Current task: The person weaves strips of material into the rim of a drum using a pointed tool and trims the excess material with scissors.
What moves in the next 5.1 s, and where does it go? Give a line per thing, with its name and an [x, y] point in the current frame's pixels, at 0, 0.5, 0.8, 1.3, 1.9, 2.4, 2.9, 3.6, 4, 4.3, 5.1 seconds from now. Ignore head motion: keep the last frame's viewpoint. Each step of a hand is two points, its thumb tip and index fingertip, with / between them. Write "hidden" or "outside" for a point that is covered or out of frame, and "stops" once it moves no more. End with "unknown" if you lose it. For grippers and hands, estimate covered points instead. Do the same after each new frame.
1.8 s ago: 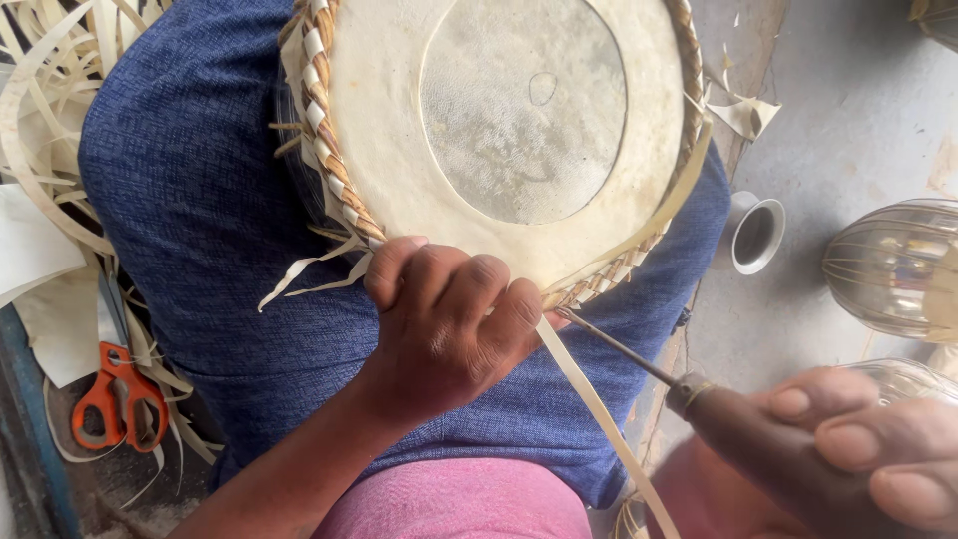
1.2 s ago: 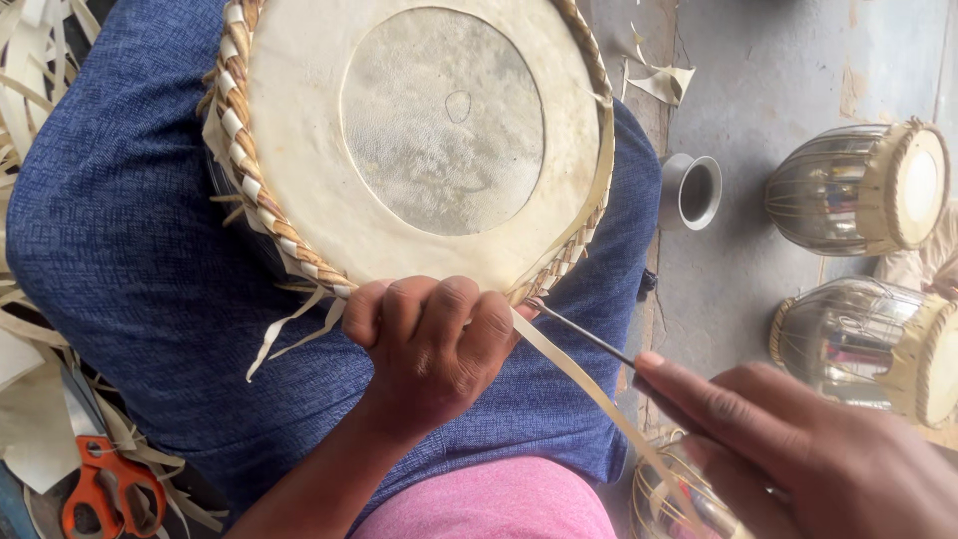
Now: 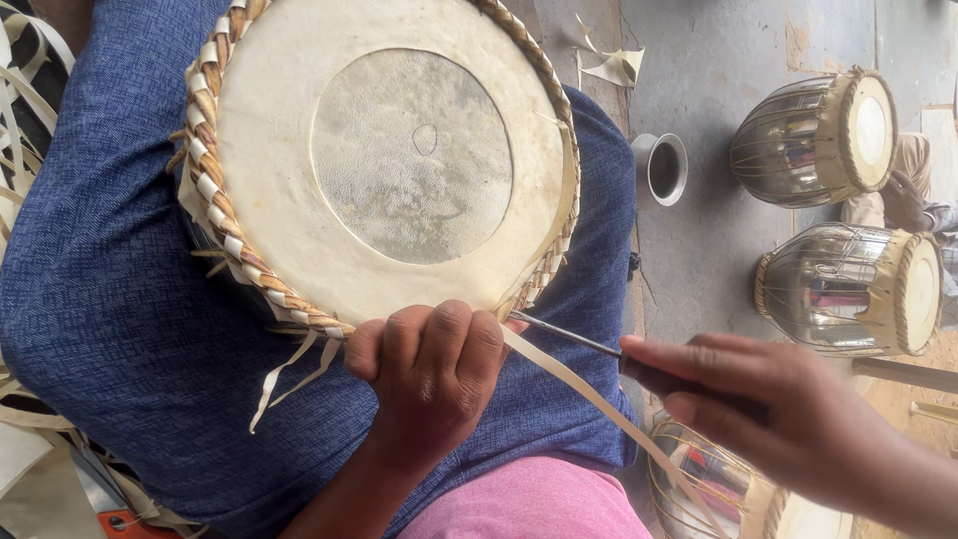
steel drum with braided hide rim: [385, 159] [390, 159] [403, 171] [403, 180] [439, 178] [472, 184] [441, 187] [427, 179] [421, 173] [406, 179] [419, 174]
wooden-handled awl: [651, 371] [595, 376] [541, 398] [541, 416] [541, 416] [541, 416] [527, 404] [526, 408] [555, 420] [615, 425] [625, 276]
short cream hide strip: [566, 202] [566, 202] [566, 202] [588, 269] [552, 315] [520, 295] [493, 286] [486, 287] [489, 285] [483, 309] [503, 365]
left hand: [507, 313]/[486, 330] [489, 325]/[493, 324] [492, 333]/[493, 330] [518, 293]/[528, 273] [577, 372]/[538, 347] [569, 328]/[529, 345] [493, 314]/[466, 339] [487, 309]/[469, 333] [512, 316]/[489, 335] [494, 318]/[472, 327] [487, 351]/[478, 343]
right hand: [673, 405]/[634, 341] [627, 400]/[597, 344] [573, 397]/[518, 358] [569, 353]/[519, 335] [593, 332]/[561, 328] [561, 335]/[536, 294] [528, 431]/[489, 367] [526, 428]/[480, 364] [562, 422]/[490, 391] [609, 439]/[588, 389] [617, 263]/[618, 241]

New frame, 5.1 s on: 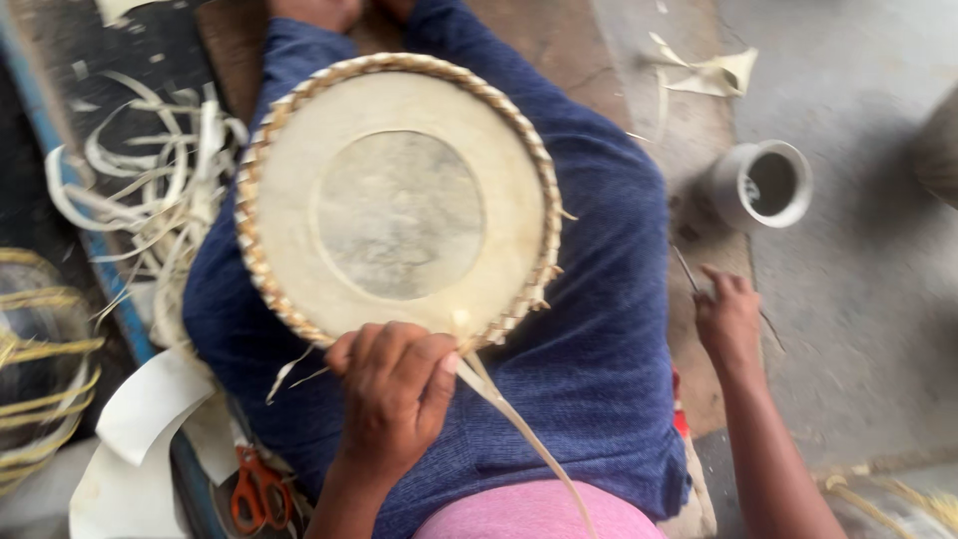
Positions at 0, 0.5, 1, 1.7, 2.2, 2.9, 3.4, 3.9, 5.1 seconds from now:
steel drum with braided hide rim: [398, 210] [395, 216] [403, 232] [403, 254] [424, 267] [415, 295] [391, 280] [356, 269] [369, 280]
wooden-handled awl: [704, 302] [697, 305] [697, 305] [697, 305] [716, 313] [589, 369] [562, 375] [544, 367] [515, 354]
long cream hide strip: [539, 446] [539, 446] [539, 446] [539, 446] [213, 235] [353, 151] stops
short cream hide strip: [473, 368] [472, 369] [425, 443] [473, 444] [462, 369] [447, 257] stops
left hand: [456, 354]/[453, 347] [450, 353]/[444, 346] [449, 373]/[431, 354] [439, 388]/[445, 369] [435, 308]/[406, 297] [450, 272]/[419, 284] [479, 309]/[423, 267] [500, 305]/[418, 250] [460, 295]/[414, 273]
right hand: [698, 289]/[699, 265] [486, 376]/[492, 402] [469, 447]/[475, 450] [530, 440]/[524, 459] [714, 311]/[730, 299] [610, 421]/[610, 360] [575, 431]/[568, 364] [542, 411]/[550, 345] [506, 386]/[504, 305]

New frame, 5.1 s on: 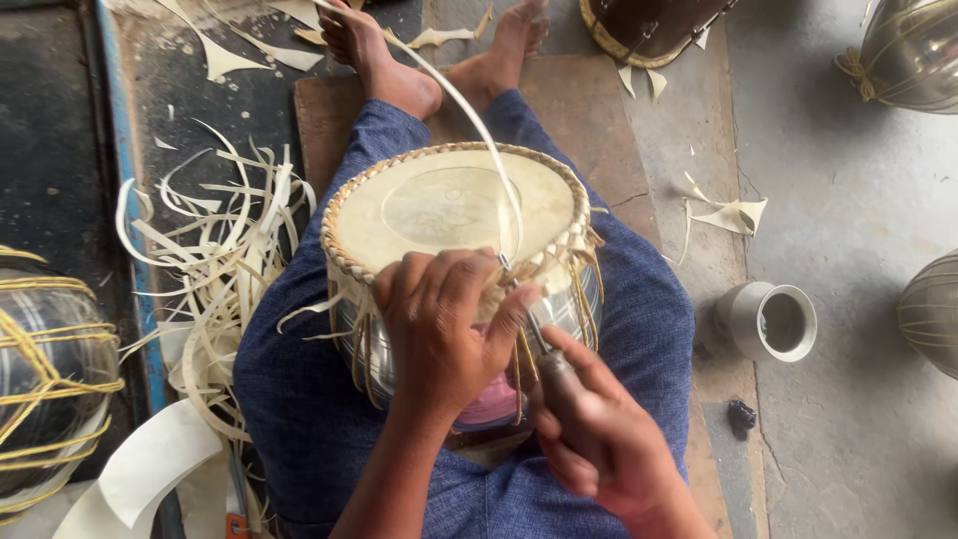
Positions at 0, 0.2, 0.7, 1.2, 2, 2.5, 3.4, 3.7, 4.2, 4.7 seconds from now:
steel drum with braided hide rim: [461, 266] [461, 264] [501, 280] [500, 284] [544, 290] [515, 281] [472, 279] [464, 277] [472, 263] [528, 264]
wooden-handled awl: [558, 377] [538, 360] [576, 420] [576, 420] [576, 420] [569, 401] [564, 402] [556, 398] [557, 378] [745, 385]
long cream hide strip: [457, 97] [457, 97] [677, 500] [726, 413] [557, 286] [463, 275] [412, 252] [438, 236] [466, 223] [562, 358]
left hand: [536, 287]/[497, 268] [531, 311]/[501, 289] [533, 355]/[545, 337] [495, 296]/[479, 287] [550, 330]/[533, 334] [507, 296]/[487, 308] [502, 283]/[486, 300] [521, 283]/[503, 292] [515, 272]/[500, 277] [506, 256]/[494, 244]
right hand: [550, 402]/[552, 332] [533, 405]/[543, 350] [582, 368]/[553, 379] [686, 424]/[674, 418] [614, 387]/[619, 344] [558, 437]/[560, 381] [561, 442]/[560, 357] [554, 438]/[556, 352] [545, 435]/[545, 376] [736, 394]/[749, 368]

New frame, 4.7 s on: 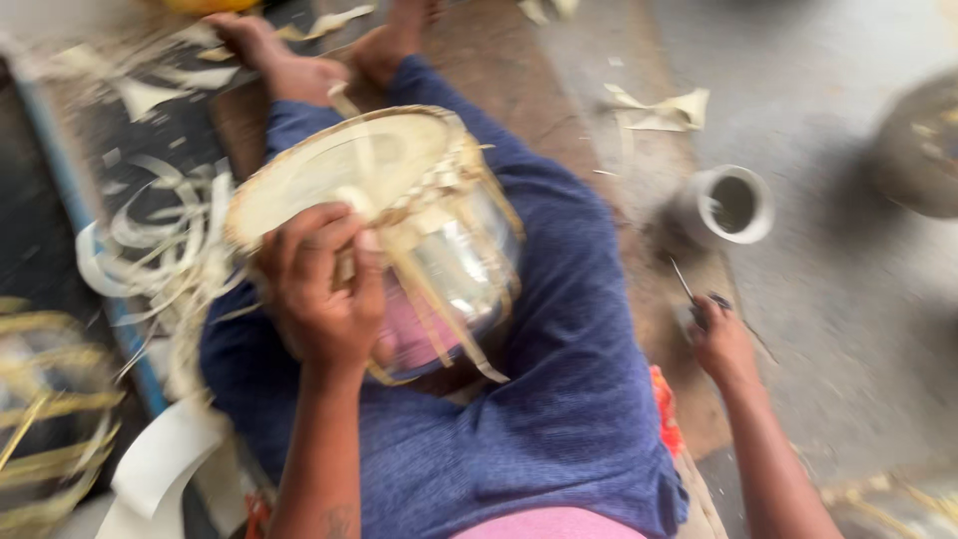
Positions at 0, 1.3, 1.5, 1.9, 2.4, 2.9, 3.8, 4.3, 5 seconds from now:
steel drum with braided hide rim: [389, 232] [371, 239] [370, 220] [383, 253] [383, 265] [386, 258] [335, 262] [324, 266] [339, 257]
wooden-handled awl: [699, 311] [658, 350] [658, 350] [658, 350] [701, 339] [522, 329] [469, 313] [486, 308] [458, 341]
long cream hide strip: [442, 314] [418, 297] [425, 291] [524, 387] stops
left hand: [367, 229]/[347, 220] [386, 258]/[371, 237] [375, 257]/[370, 246] [403, 253]/[377, 233] [388, 226]/[374, 239] [435, 267]/[385, 236] [431, 258]/[370, 245] [413, 249]/[364, 243] [411, 280]/[385, 266]
right hand: [690, 322]/[699, 294] [427, 357]/[443, 339] [412, 362]/[431, 346] [612, 361]/[601, 352] [698, 337]/[704, 324] [548, 362]/[540, 299] [508, 343]/[495, 293] [507, 335]/[506, 279] [469, 365]/[463, 311]

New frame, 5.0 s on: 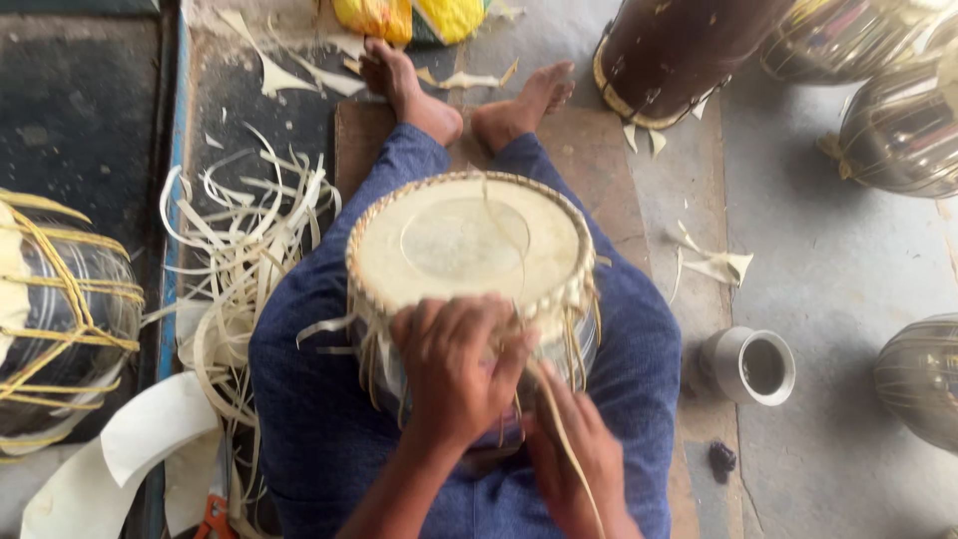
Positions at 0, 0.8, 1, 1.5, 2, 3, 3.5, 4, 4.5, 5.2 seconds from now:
steel drum with braided hide rim: [473, 287] [493, 284] [495, 290] [517, 286] [484, 283] [471, 289] [483, 282] [502, 323] [495, 309] [487, 311]
wooden-handled awl: [536, 397] [547, 427] [547, 427] [547, 427] [547, 427] [547, 427] [545, 428] outside [640, 504] [738, 463]
long cream hide strip: [566, 442] [566, 442] [566, 442] [566, 442] [566, 442] [566, 442] [566, 442] [566, 442] [566, 442] [546, 354]
short cream hide strip: [509, 237] [532, 385] [533, 346] [527, 343] [488, 307] [499, 316] [509, 316] [475, 228] [469, 244] [523, 327]
left hand: [535, 330]/[511, 309] [514, 338]/[532, 319] [521, 325]/[501, 312] [556, 375]/[535, 374] [514, 324]/[503, 320] [530, 333]/[510, 333] [535, 343]/[519, 342] [503, 261]/[495, 255] [480, 279]/[463, 249] [512, 303]/[518, 282]
right hand: [533, 423]/[548, 369] [561, 424]/[548, 420] [576, 392]/[555, 376] [562, 401]/[549, 349] [609, 355]/[597, 315] [539, 340]/[539, 325] [549, 419]/[559, 390] outside/[567, 489] [690, 404]/[696, 381] [564, 394]/[583, 406]

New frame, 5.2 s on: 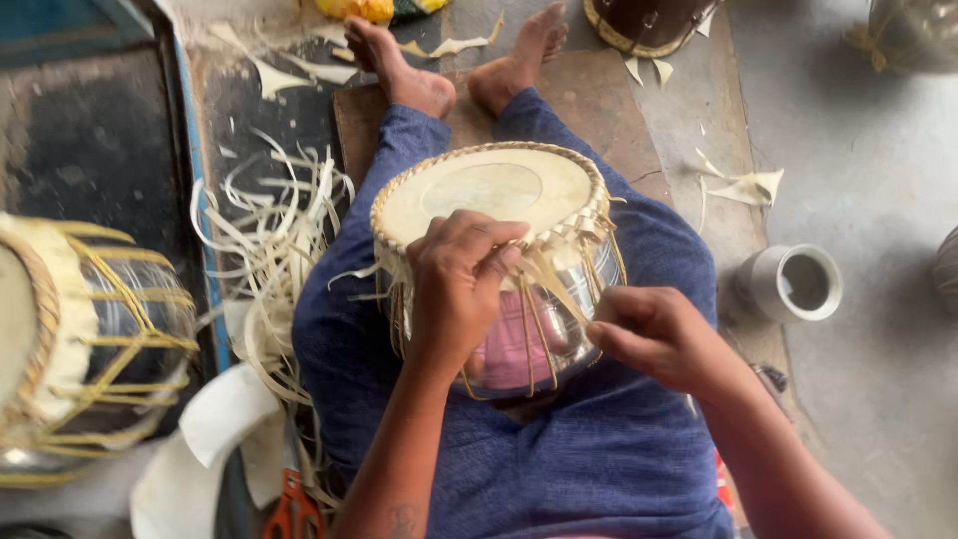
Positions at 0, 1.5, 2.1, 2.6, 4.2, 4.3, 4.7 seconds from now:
steel drum with braided hide rim: [497, 258] [522, 247] [494, 237] [502, 231] [531, 235] stops
wooden-handled awl: [766, 386] [766, 386] [766, 353] hidden hidden hidden [782, 368]
orange-handled scissors: [293, 494] [293, 494] hidden hidden [279, 477] [256, 476] [453, 420]
long cream hide strip: [566, 296] [588, 423] [592, 408] stops
short cream hide strip: [539, 273] [576, 328] [572, 380] [572, 380] [572, 380] [572, 380] hidden
left hand: [521, 247]/[522, 225] [529, 258]/[528, 240] [532, 347]/[520, 337] [554, 338]/[517, 347] [284, 483]/[263, 488] [256, 472]/[234, 478] [470, 430]/[446, 441]
right hand: [583, 327]/[604, 337] [583, 319]/[586, 325] [769, 345]/[770, 338] [724, 306]/[727, 301] unknown

